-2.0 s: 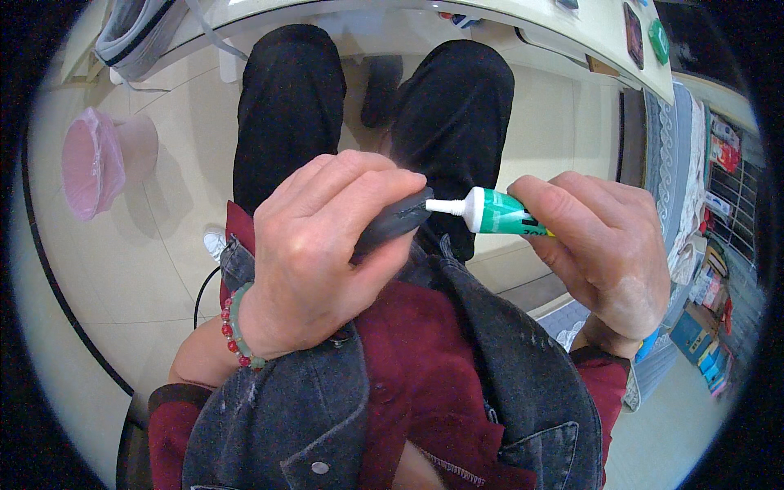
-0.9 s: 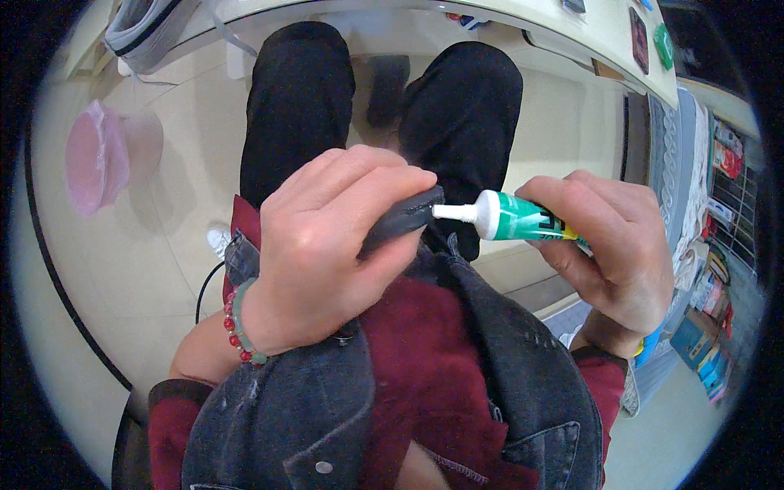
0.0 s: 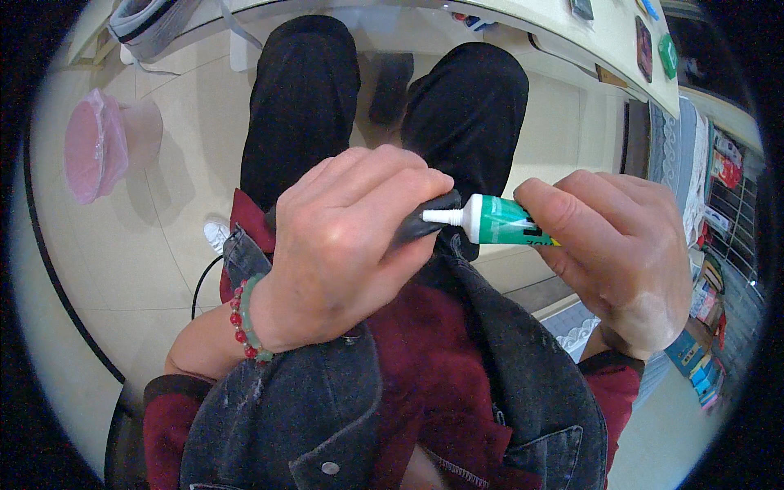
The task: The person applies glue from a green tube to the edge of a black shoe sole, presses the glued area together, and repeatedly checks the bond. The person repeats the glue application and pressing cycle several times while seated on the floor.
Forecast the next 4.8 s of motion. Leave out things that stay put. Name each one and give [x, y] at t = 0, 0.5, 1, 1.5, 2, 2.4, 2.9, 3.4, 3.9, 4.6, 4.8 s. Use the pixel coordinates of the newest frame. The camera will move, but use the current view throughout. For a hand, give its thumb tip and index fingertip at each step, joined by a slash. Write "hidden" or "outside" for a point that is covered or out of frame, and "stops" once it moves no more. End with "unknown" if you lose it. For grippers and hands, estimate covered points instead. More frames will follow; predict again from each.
black shoe: [414, 223] [414, 222] [414, 222] [410, 219] [373, 213] [318, 210] [298, 222] [284, 231] [279, 255] [282, 244] [285, 244]
green glue tube: [505, 222] [507, 224] [521, 226] [514, 225] [587, 73] outside outside outside stops
right hand: [543, 257]/[537, 205] [550, 258]/[539, 205] [550, 264]/[552, 204] [541, 262]/[539, 209] [567, 77]/[551, 54] outside outside [461, 58]/[463, 29] [327, 266]/[312, 181] [324, 250]/[321, 185] [326, 248]/[324, 185]

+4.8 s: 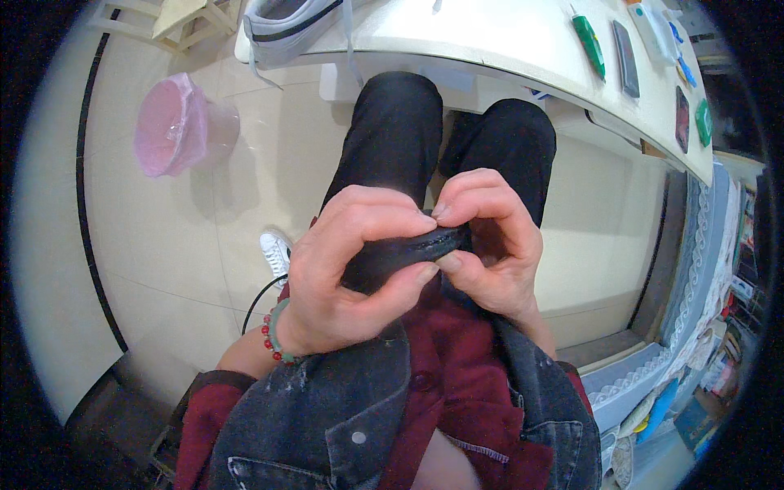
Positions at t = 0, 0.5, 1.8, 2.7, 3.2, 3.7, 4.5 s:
black shoe: [402, 254] [399, 255] [449, 275] [430, 278] [413, 293] [392, 299] [392, 300]
left hand: [416, 262]/[418, 222] [424, 273]/[420, 225] [458, 284]/[464, 249] [442, 291]/[443, 253] [424, 301]/[422, 270] [406, 309]/[398, 278] [405, 306]/[397, 286]
right hand: [429, 264]/[444, 215] [437, 269]/[445, 224] [483, 292]/[491, 245] [465, 297]/[472, 252] [447, 309]/[450, 269] [429, 323]/[429, 274] [431, 322]/[428, 279]

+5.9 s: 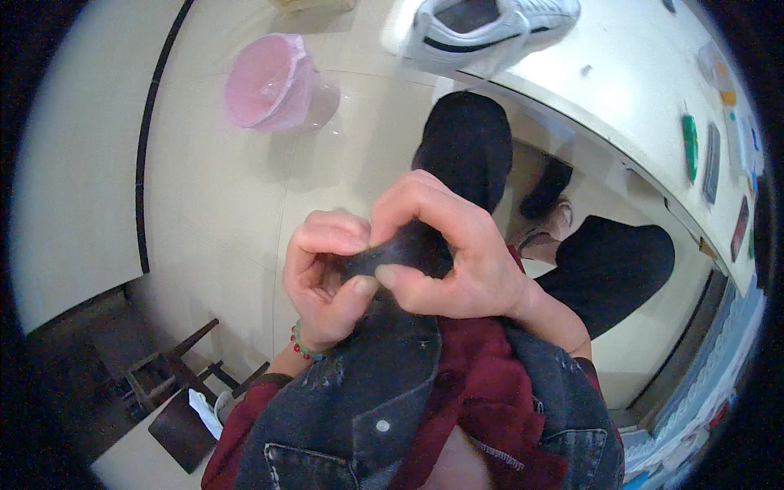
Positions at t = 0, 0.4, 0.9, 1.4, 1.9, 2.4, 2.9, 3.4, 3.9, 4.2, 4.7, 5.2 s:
black shoe: [394, 254] [359, 280] [407, 278] [447, 300] [455, 319] [457, 308] [460, 304] [462, 308] [464, 310] [458, 313] stops
left hand: [374, 283]/[350, 245] [334, 311]/[310, 276] [403, 305]/[375, 272] [445, 314]/[435, 292] [455, 328]/[449, 312] [459, 323]/[457, 294] [464, 309]/[464, 290] [468, 313]/[469, 294] [474, 319]/[474, 294] [469, 321]/[466, 293] [465, 316]/[463, 296] [465, 317]/[463, 299]
right hand: [393, 274]/[386, 239] [355, 294]/[343, 266] [423, 289]/[417, 259] [472, 310]/[469, 283] [478, 327]/[480, 303] [482, 320]/[489, 290] [488, 314]/[493, 284] [492, 319]/[494, 290] [496, 319]/[499, 290] [492, 323]/[491, 292] [489, 320]/[491, 290] [485, 323]/[488, 293]

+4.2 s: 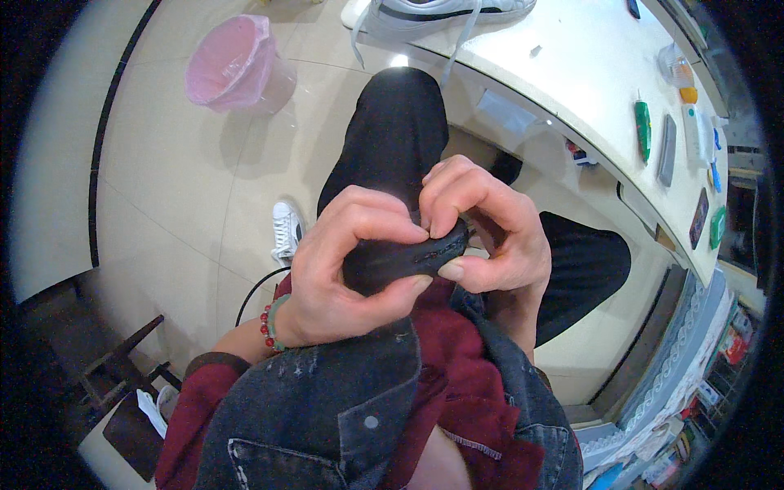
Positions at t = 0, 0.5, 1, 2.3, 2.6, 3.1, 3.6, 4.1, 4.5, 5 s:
right hand: [440, 271]/[438, 231] [437, 267]/[437, 228] [433, 269]/[434, 231] [426, 271]/[429, 232] [424, 271]/[427, 225] [440, 261]/[434, 216] [443, 262]/[441, 221] [444, 263]/[441, 225] [439, 260]/[440, 228] [438, 261]/[438, 228]

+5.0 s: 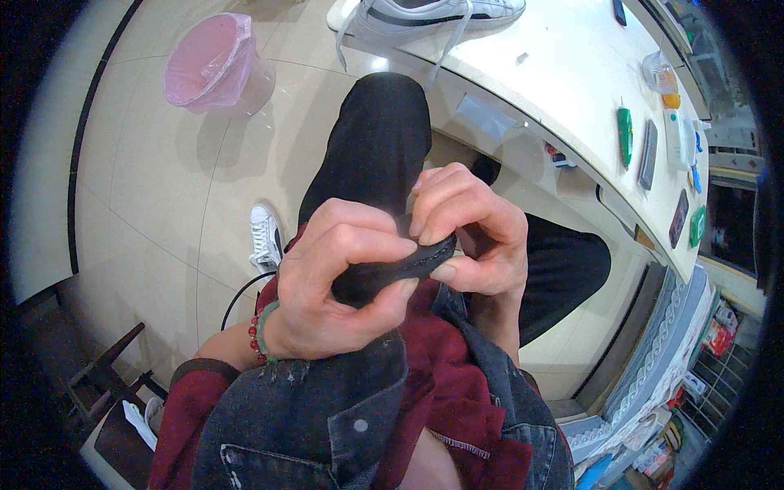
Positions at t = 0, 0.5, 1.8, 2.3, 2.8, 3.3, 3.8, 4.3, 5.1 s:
black shoe: [392, 271] [393, 270] [335, 239] [307, 247] [298, 244] [284, 244] [287, 245] [287, 246] [294, 250]
right hand: [426, 272]/[428, 241] [429, 271]/[429, 240] [315, 260]/[317, 225] [285, 271]/[285, 229] [296, 268]/[289, 218] [283, 264]/[276, 218] [285, 265]/[278, 228] [284, 263]/[277, 223] [283, 268]/[279, 231]

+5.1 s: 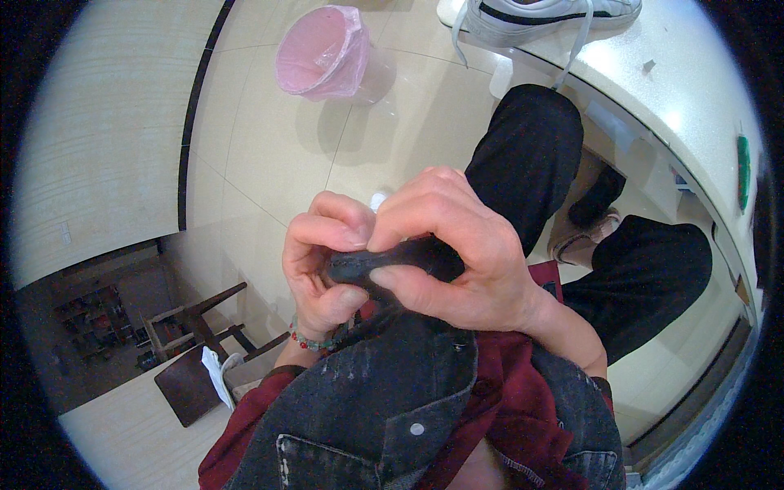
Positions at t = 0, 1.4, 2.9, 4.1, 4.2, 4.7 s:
black shoe: [398, 258] [422, 206] [438, 218] [538, 290] [536, 289] [526, 292]
green glue tube: [742, 170] [741, 158] [739, 151] stops
left hand: [366, 299]/[347, 239] [397, 208]/[397, 171] [427, 232]/[432, 188] [534, 301]/[561, 268] [531, 302]/[559, 269] [525, 302]/[548, 274]
right hand: [385, 274]/[384, 242] [735, 163]/[738, 164] [708, 172]/[709, 153] [555, 317]/[585, 275] [552, 318]/[583, 276] [544, 319]/[574, 275]

